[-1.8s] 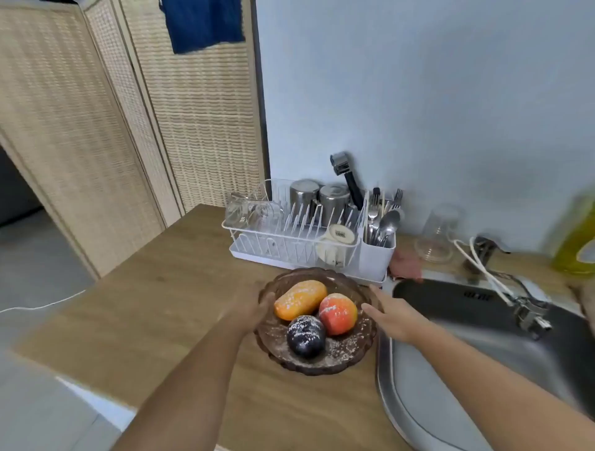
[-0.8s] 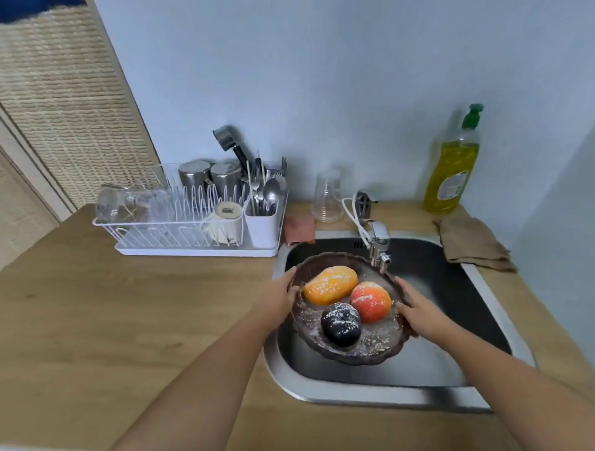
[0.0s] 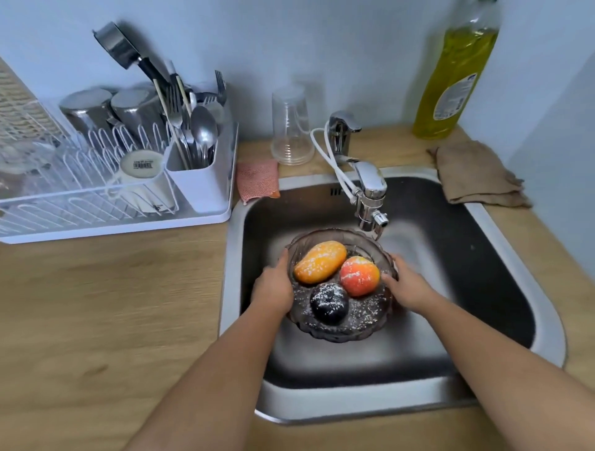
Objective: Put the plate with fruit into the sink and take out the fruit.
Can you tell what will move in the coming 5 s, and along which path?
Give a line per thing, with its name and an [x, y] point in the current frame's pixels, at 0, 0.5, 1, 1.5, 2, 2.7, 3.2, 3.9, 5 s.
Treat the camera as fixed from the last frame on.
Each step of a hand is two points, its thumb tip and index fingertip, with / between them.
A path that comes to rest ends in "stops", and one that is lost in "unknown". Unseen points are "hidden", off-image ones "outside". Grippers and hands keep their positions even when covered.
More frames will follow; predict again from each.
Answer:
yellow-orange mango: [320, 262] [318, 255] [318, 255] [318, 255] [318, 255] [326, 258] [325, 261] [432, 298] [441, 306]
red-yellow peach: [360, 276] [357, 277] [361, 273] [421, 257] [415, 254] [420, 254] stops
dark plum: [329, 303] [333, 299] [334, 298] [379, 234] [393, 232] [388, 232] stops
left hand: [282, 278]/[285, 244] [345, 324]/[329, 276] [340, 322]/[334, 276] [385, 252]/[380, 216] [394, 250]/[394, 214] [325, 279]/[310, 236] [316, 281]/[312, 248] [417, 323]/[419, 284] [321, 185]/[318, 192]
right hand: [381, 275]/[386, 256] [364, 298]/[345, 253] [366, 293]/[353, 248] [419, 278]/[419, 233] [415, 268]/[416, 235] [349, 269]/[354, 241] [342, 268]/[333, 239] [438, 311]/[439, 266] [391, 179]/[392, 164]

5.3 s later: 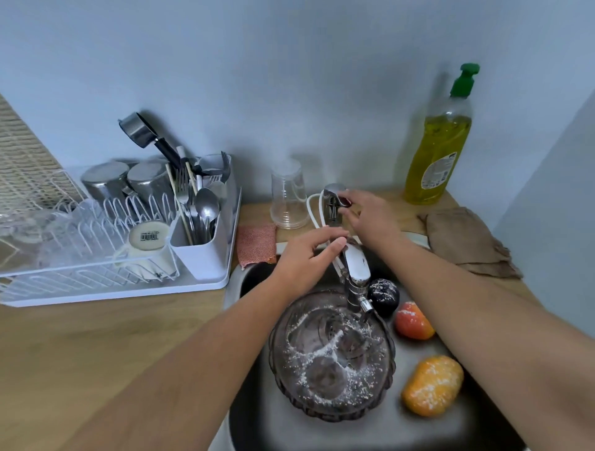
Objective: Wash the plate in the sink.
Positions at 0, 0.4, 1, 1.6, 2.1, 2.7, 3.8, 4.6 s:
brown scalloped glass plate: [332, 354] [332, 354] [332, 355] [329, 350] [312, 353] [295, 336] [300, 356] [309, 361]
left hand: [344, 239]/[352, 233] [343, 237]/[353, 236] [304, 334]/[287, 314] [284, 363]/[289, 330] [268, 342]/[274, 306] [245, 324]/[257, 283] [242, 330]/[258, 300] [247, 331]/[264, 308]
right hand: [343, 208]/[341, 190] [335, 184]/[336, 181] [352, 324]/[346, 325] [333, 381]/[320, 356] [290, 364]/[290, 332] [310, 352]/[314, 318] [311, 353]/[305, 322] [277, 341]/[283, 308]

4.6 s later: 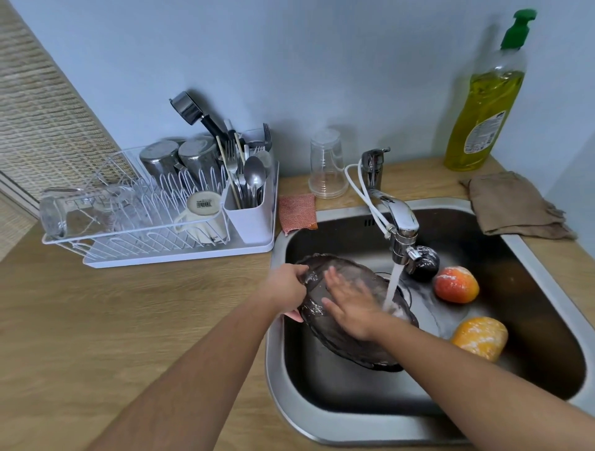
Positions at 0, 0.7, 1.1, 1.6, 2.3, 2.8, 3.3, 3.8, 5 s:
brown scalloped glass plate: [354, 313] [354, 310] [355, 323] [334, 291] [338, 285] [343, 299] [344, 299] [360, 308] [364, 324]
left hand: [296, 286]/[309, 269] [298, 282]/[309, 261] [298, 284]/[314, 262] [298, 260]/[314, 228] [297, 257]/[312, 226] [296, 266]/[310, 242] [294, 267]/[307, 244] [306, 276]/[316, 252] [313, 287]/[322, 263]
right hand: [322, 298]/[325, 270] [320, 273]/[329, 245] [337, 274]/[344, 249] [366, 327]/[360, 292] [350, 338]/[340, 312] [360, 333]/[349, 301] [356, 332]/[349, 295] [356, 276]/[371, 243] [331, 280]/[333, 245]

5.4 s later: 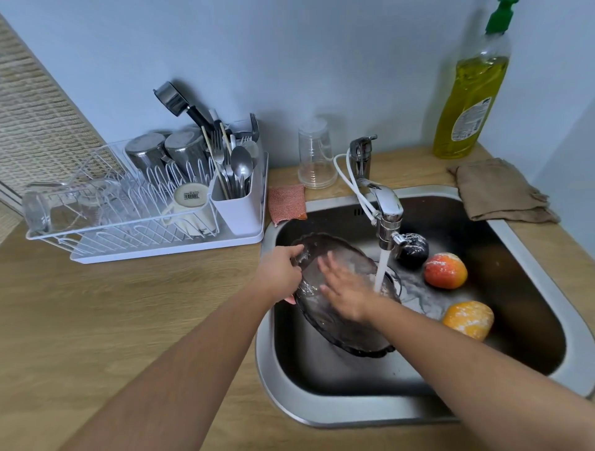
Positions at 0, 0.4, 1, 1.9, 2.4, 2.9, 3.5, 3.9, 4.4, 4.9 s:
brown scalloped glass plate: [345, 295] [347, 286] [348, 276] [400, 274] [406, 277] [406, 287] [400, 287] [405, 276] [387, 290] [385, 306]
left hand: [295, 267]/[301, 243] [295, 263]/[302, 241] [293, 262]/[298, 233] [373, 319]/[368, 302] [373, 317]/[366, 311] [383, 311]/[368, 291] [371, 301]/[366, 262] [402, 313]/[392, 274] [388, 279]/[392, 244] [398, 256]/[389, 221]
right hand: [318, 287]/[321, 255] [340, 280]/[341, 251] [385, 274]/[373, 254] [458, 276]/[451, 245] [466, 282]/[459, 250] [465, 285]/[452, 253] [456, 280]/[446, 246] [464, 268]/[452, 236] [448, 280]/[433, 246] [444, 292]/[427, 258]

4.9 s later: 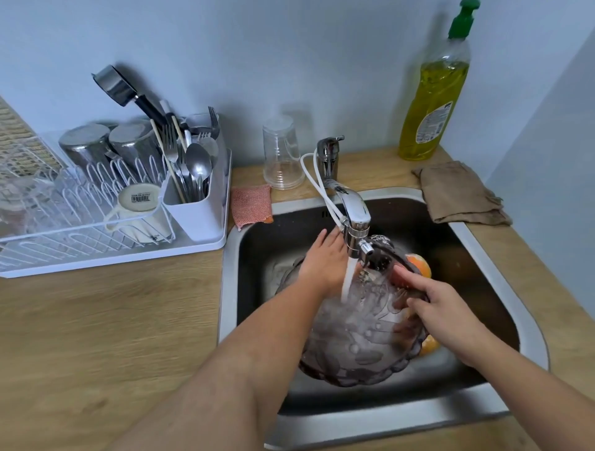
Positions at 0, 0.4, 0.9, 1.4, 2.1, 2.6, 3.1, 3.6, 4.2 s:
brown scalloped glass plate: [353, 312] [370, 312] [370, 278] [362, 289] [369, 302] [363, 318] [363, 304] [369, 280] [362, 287]
left hand: [365, 259]/[357, 224] [341, 307]/[349, 269] [383, 338]/[388, 316] [382, 288]/[376, 253] [362, 276]/[346, 236] [381, 287]/[379, 245] [367, 298]/[357, 261] [349, 335]/[354, 311] [387, 327]/[388, 284]
right hand: [410, 297]/[394, 262] [427, 296]/[405, 262] [429, 274]/[419, 245] [422, 288]/[411, 254] [428, 292]/[412, 258] [424, 304]/[407, 271] [423, 293]/[406, 260] [427, 274]/[412, 243] [420, 282]/[410, 247]

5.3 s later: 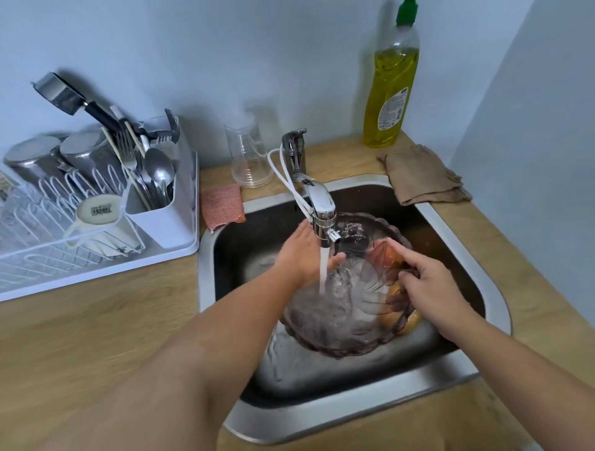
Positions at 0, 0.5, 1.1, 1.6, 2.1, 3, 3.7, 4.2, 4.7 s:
brown scalloped glass plate: [348, 285] [362, 262] [339, 262] [296, 290] [265, 283] [243, 269] [221, 278] [90, 354] [96, 348]
left hand: [345, 252]/[333, 213] [333, 307]/[331, 280] [330, 312]/[319, 291] [257, 296]/[237, 261] [229, 268]/[243, 213] [201, 242]/[230, 176] [141, 269]/[138, 215] [19, 416]/outside [48, 360]/[15, 340]
right hand: [401, 270]/[386, 236] [415, 256]/[401, 223] [390, 267]/[383, 233] [325, 317]/[352, 280] [262, 349]/[275, 334] [246, 339]/[258, 318] [266, 322]/[280, 291] [162, 331]/[151, 296] [181, 311]/[180, 290]

